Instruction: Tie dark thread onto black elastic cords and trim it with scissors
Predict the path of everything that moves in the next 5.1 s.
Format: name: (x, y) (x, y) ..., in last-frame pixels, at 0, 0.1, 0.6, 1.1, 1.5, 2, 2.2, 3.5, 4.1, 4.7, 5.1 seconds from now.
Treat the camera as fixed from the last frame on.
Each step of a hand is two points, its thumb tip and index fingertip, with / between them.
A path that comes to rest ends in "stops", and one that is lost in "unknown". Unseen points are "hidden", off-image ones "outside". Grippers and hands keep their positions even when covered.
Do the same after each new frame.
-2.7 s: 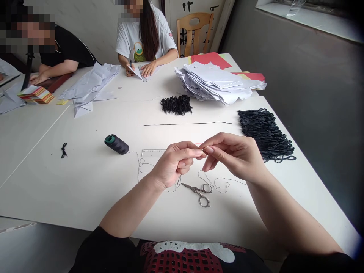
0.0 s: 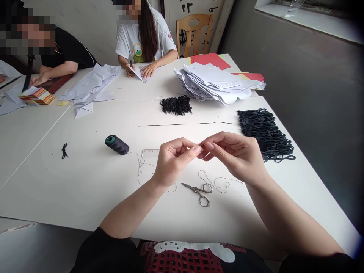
right hand: (205, 146)/(202, 149) (205, 146)/(203, 150) (205, 145)/(205, 151) (208, 142)/(201, 148) (206, 148)/(202, 149) (207, 148)/(205, 152) (207, 150)/(204, 153) (206, 144)/(198, 141) (202, 148)/(200, 144) (207, 144)/(200, 145) (206, 148)/(204, 151)

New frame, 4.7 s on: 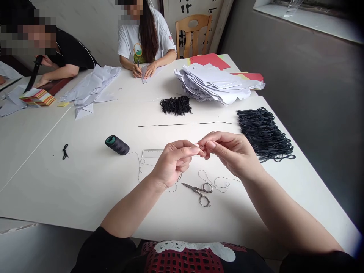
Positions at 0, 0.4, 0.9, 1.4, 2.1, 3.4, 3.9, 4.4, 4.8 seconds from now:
black elastic cord: (199, 149) (202, 151) (202, 151) (198, 145) (197, 146) (204, 156) (228, 128) (222, 146) (196, 156)
dark sewing thread: (170, 191) (170, 191) (170, 191) (170, 192) (170, 192) (165, 190) (164, 189) (155, 187) (155, 186)
left hand: (199, 148)/(196, 155) (201, 150)/(195, 156) (202, 151)/(196, 157) (198, 145)/(194, 152) (204, 145)/(198, 154) (186, 155)/(188, 139) (173, 148)/(170, 151) (145, 146)/(150, 135) (194, 159)/(192, 161)
right hand: (207, 143)/(200, 145) (205, 147)/(203, 150) (206, 146)/(203, 151) (209, 141)/(197, 137) (199, 147)/(195, 142) (221, 140)/(226, 146) unknown

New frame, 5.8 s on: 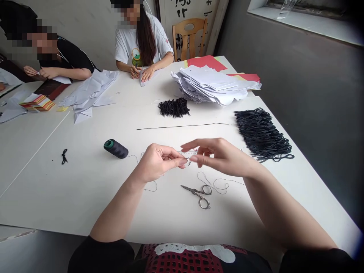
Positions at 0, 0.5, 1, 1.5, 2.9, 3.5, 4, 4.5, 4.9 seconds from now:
small metal scissors: (198, 194) (198, 194) (198, 194) (198, 194) (199, 188) (198, 186) (196, 202) (190, 201) (190, 201)
black elastic cord: (188, 160) (197, 143) (220, 130) (225, 130) (204, 151) stops
dark sewing thread: (154, 190) (153, 191) (159, 188) (160, 184) (161, 181) (162, 182) (162, 182) (156, 181) (158, 182)
left hand: (188, 160)/(187, 164) (187, 157)/(185, 162) (189, 164)/(188, 168) (190, 164)/(186, 170) (185, 164)/(184, 169) (186, 167)/(185, 172) (186, 165)/(185, 170) (177, 148)/(171, 154) (181, 153)/(176, 158)
right hand: (189, 156)/(183, 151) (201, 137)/(203, 142) (241, 109)/(243, 112) (263, 98)/(266, 101) (193, 202)/(212, 199) (192, 199)/(213, 194) (206, 207)/(202, 204) (191, 190)/(188, 187) (174, 164)/(175, 166)

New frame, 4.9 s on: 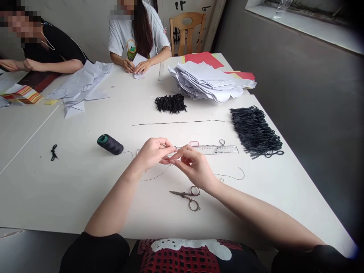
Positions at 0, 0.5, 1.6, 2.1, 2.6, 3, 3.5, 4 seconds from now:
black elastic cord: (203, 146) (203, 146) (187, 144) (183, 152) (184, 154) (185, 156) stops
dark sewing thread: (154, 177) (134, 158) (137, 164) (135, 163) (133, 164) stops
thin sewing needle: hidden (186, 159) (178, 135) (174, 135) (179, 137) (184, 139) (188, 143) (189, 145)
left hand: (178, 148)/(173, 154) (193, 160)/(194, 157) (181, 138)/(183, 137) (178, 137)/(180, 137) (182, 145)/(185, 141) (186, 142)/(190, 144) (189, 145)/(193, 153) (190, 147)/(192, 152)
right hand: (171, 159)/(172, 161) (189, 156)/(187, 159) (190, 144)/(191, 146) (184, 145)/(180, 146) (188, 147)/(189, 140) (188, 146)/(190, 149) (189, 141)/(191, 147) (192, 138)/(188, 141)

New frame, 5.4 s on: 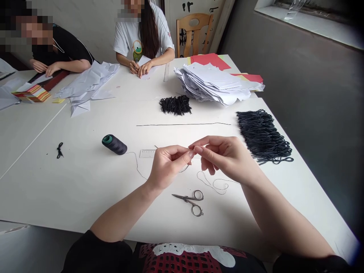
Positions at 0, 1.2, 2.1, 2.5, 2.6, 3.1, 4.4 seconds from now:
black elastic cord: (187, 165) (195, 155) (197, 160) (195, 157) (194, 156) (197, 156) (196, 152)
left hand: (195, 151)/(195, 160) (197, 158)/(196, 168) (200, 162)/(200, 170) (199, 159)/(197, 168) (199, 159)/(195, 168) (201, 160)/(197, 169) (198, 154)/(195, 163)
right hand: (193, 149)/(192, 153) (198, 158)/(198, 158) (197, 161)/(200, 163) (197, 160)/(197, 161) (196, 159)/(196, 160) (196, 159)/(197, 159) (198, 147)/(201, 154)

